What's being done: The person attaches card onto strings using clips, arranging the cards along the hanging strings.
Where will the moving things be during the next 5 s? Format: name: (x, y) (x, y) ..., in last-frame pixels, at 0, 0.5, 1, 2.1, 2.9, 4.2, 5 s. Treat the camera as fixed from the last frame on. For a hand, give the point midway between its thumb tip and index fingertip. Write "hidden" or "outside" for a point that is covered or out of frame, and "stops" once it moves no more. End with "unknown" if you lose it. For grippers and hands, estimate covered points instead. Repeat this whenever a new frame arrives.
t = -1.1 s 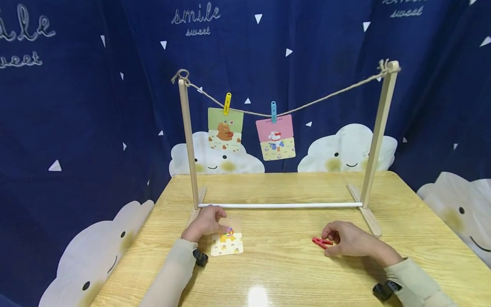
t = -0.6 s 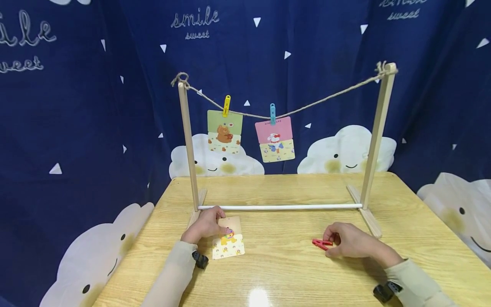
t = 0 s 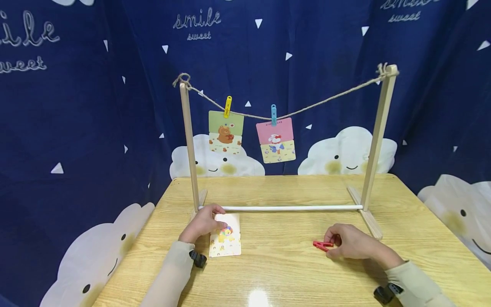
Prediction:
orange card with lion picture: (225, 235) (224, 232) (229, 229) (237, 215) (253, 204) (294, 172) (318, 154)
red clothespin: (323, 246) (323, 246) (324, 245) (331, 227) (338, 212) (347, 177) (349, 116)
left hand: (228, 219) (226, 212) (227, 208) (235, 195) (249, 184) (287, 149) (311, 136)
right hand: (328, 249) (329, 247) (329, 246) (335, 228) (340, 215) (350, 180) (355, 112)

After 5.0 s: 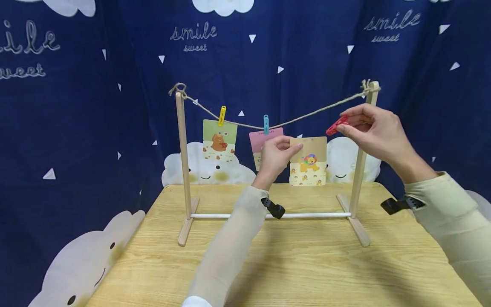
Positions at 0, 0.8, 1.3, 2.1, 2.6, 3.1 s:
orange card with lion picture: (308, 161) (314, 152) (313, 151) (314, 148) stops
red clothespin: (336, 126) (316, 99) (315, 106) (316, 115) (315, 119) (316, 120)
left hand: (301, 144) (306, 137) stops
right hand: (342, 123) (319, 93) (319, 99) (317, 110) (315, 113) (315, 114)

